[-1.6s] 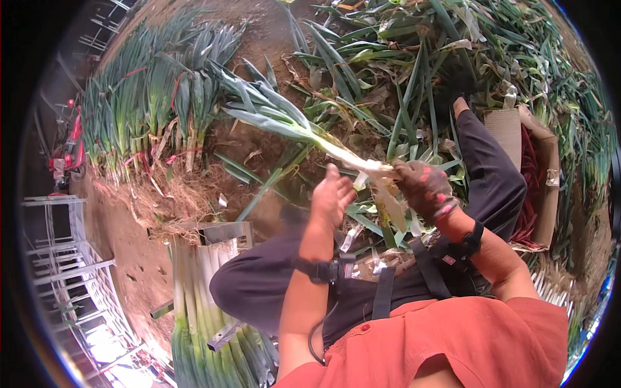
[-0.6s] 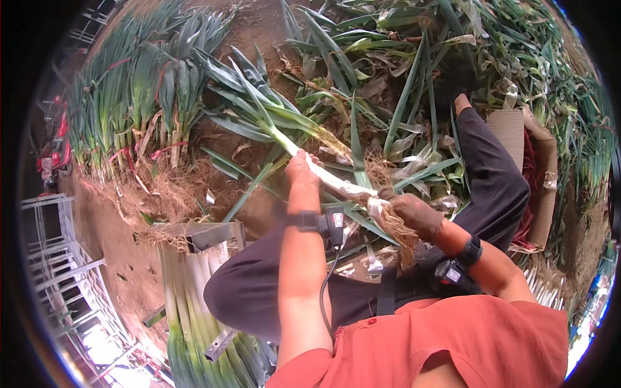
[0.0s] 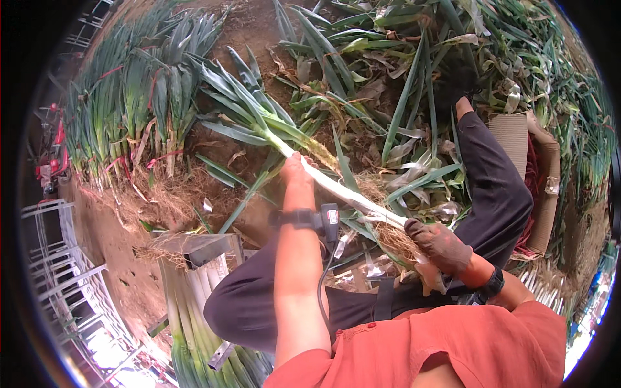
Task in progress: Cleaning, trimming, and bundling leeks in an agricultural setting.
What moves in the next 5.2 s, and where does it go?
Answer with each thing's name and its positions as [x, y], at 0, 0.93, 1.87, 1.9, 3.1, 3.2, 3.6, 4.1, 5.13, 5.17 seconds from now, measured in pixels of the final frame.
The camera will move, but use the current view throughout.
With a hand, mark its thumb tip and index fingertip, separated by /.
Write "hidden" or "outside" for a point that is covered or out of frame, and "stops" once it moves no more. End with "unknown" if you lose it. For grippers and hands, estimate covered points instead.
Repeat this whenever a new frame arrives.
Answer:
long slender leek with curved white stem: [289, 153] [283, 158] [289, 160] [287, 161] [287, 165] [289, 164] [293, 168] [294, 168] [229, 196] [221, 200]
left hand: [294, 151]/[297, 154] [292, 157]/[302, 156] [322, 195]/[337, 199] [322, 196]/[337, 199] [317, 179]/[329, 192] [310, 179]/[319, 191] [280, 190]/[291, 198] [295, 186]/[302, 193] [168, 168]/[186, 183] [161, 170]/[180, 186]
right hand: [415, 254]/[408, 241] [357, 186]/[357, 183] [360, 217]/[355, 205] [359, 217]/[354, 206] [355, 212]/[362, 212] [355, 219]/[363, 217] [372, 221]/[376, 217] [375, 230]/[380, 222] [421, 178]/[419, 178] [427, 174]/[426, 172]

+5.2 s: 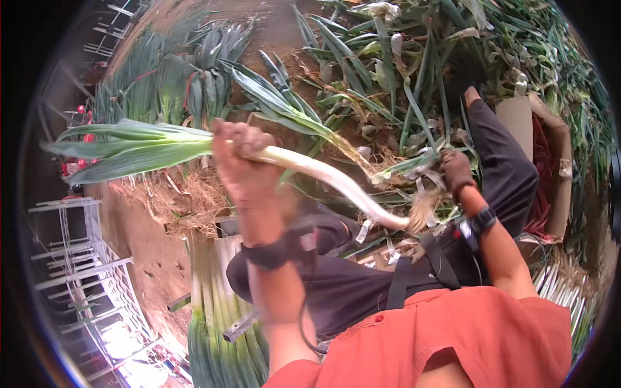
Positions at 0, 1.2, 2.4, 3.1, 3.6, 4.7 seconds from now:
long slender leek with curved white stem: [257, 151] [225, 152] [227, 154] [230, 153] [225, 158] [264, 126]
left hand: [212, 125]/[226, 138] [175, 126]/[181, 137] [177, 127]/[188, 139] [193, 120]/[192, 135] [184, 129]/[185, 141] [259, 95]/[259, 108]
right hand: [440, 157]/[440, 156] [369, 204]/[372, 185] [374, 183]/[373, 179] [370, 204]/[368, 204] [410, 153]/[393, 155] [376, 164]/[374, 139]

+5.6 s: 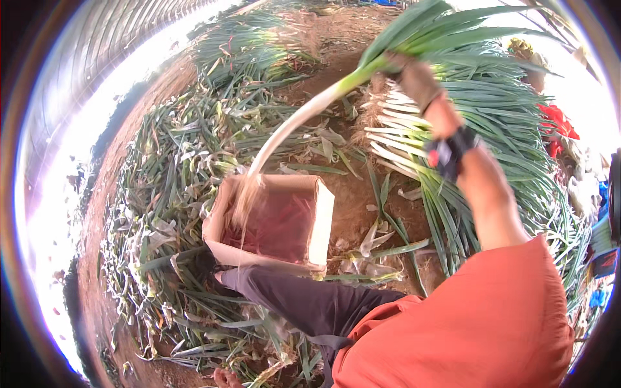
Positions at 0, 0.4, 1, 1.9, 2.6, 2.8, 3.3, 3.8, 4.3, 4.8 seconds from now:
long slender leek with curved white stem: [354, 80] [412, 172] hidden hidden hidden hidden hidden hidden hidden hidden
thick leek with bushy roots: [260, 380] [260, 380] [260, 380] [258, 381] [243, 380] [262, 378] [262, 383] [258, 385] [263, 385] outside
left hand: [226, 371]/[217, 368] [240, 374]/[238, 371] [263, 384]/[266, 383] outside/[265, 387] [277, 370]/[286, 364] [255, 384]/[260, 379] [281, 364]/[281, 358] outside/[261, 380] [263, 385]/[261, 382] [278, 385]/[283, 379]
right hand: [387, 54]/[378, 56] [389, 129]/[390, 133] [224, 332]/[226, 334] [283, 366]/[275, 361] [264, 371]/[251, 365] [285, 372]/[266, 367] [262, 379]/[265, 377] [262, 373]/[270, 379] [267, 364]/[273, 370] [259, 368]/[267, 373]

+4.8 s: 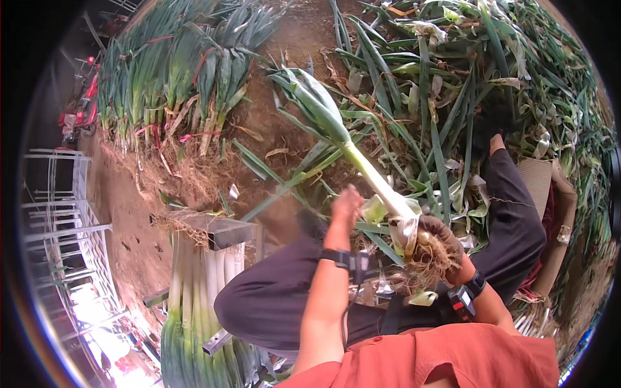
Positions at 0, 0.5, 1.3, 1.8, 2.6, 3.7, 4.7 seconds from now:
thick leek with bushy roots: [355, 157] [357, 160] [356, 146] [354, 155] [358, 152] [330, 148] [355, 119]
left hand: [350, 185]/[356, 189] [345, 156]/[346, 154] [364, 170]/[373, 173] [363, 179]/[367, 177] [369, 178]/[373, 178] [340, 162]/[342, 164] [404, 198]/[402, 207]
right hand: [427, 219]/[411, 221] [422, 227]/[410, 232] [386, 222]/[393, 198] [360, 182]/[370, 161] [378, 213]/[376, 166] [437, 281]/[447, 286] [406, 166]/[411, 170]

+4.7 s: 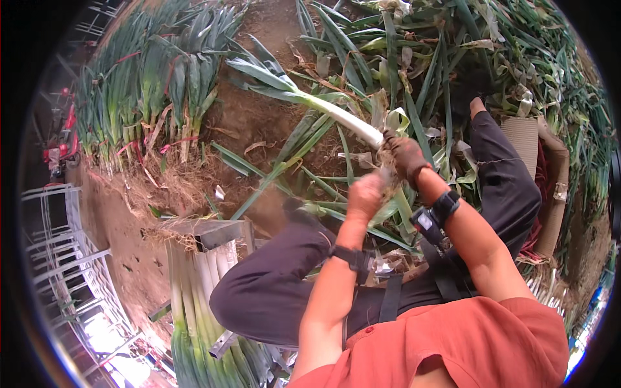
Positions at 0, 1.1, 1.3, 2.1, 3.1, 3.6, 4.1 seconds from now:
thick leek with bushy roots: [316, 103] [272, 131] [286, 113] [310, 122] [347, 122] [351, 151] [350, 157]
left hand: [380, 173]/[381, 184] [305, 138]/[307, 143] [300, 121]/[306, 129] [355, 161]/[351, 161] [396, 199]/[393, 188] [340, 140]/[342, 137] [336, 149]/[337, 143]
right hand: [379, 141]/[386, 144] [448, 221]/[446, 225] [453, 195]/[457, 160] [410, 146]/[415, 142] [368, 171]/[366, 168] [395, 219]/[395, 205] [401, 231]/[400, 222]

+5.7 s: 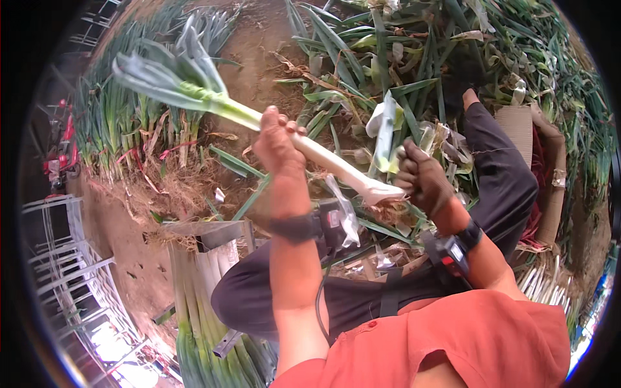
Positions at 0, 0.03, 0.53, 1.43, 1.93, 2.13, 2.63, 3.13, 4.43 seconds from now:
thick leek with bushy roots: [257, 121] [252, 119] [196, 144] [126, 192] [130, 217] [137, 217] [126, 213] [122, 210] [113, 253]
left hand: [279, 105]/[280, 113] [270, 104]/[271, 112] [204, 123]/[205, 130] [124, 169]/[128, 172] [138, 175]/[143, 176] [142, 172]/[149, 172] [120, 188]/[127, 186] [112, 192]/[116, 183] [94, 295]/[94, 269]
right hand: [408, 141]/[403, 152] [415, 146]/[410, 158] [430, 154]/[439, 156] [338, 235]/[331, 199] [319, 249]/[320, 242] [315, 233]/[314, 216] [323, 126]/[323, 121] [345, 115]/[336, 110] [252, 152]/[243, 140]

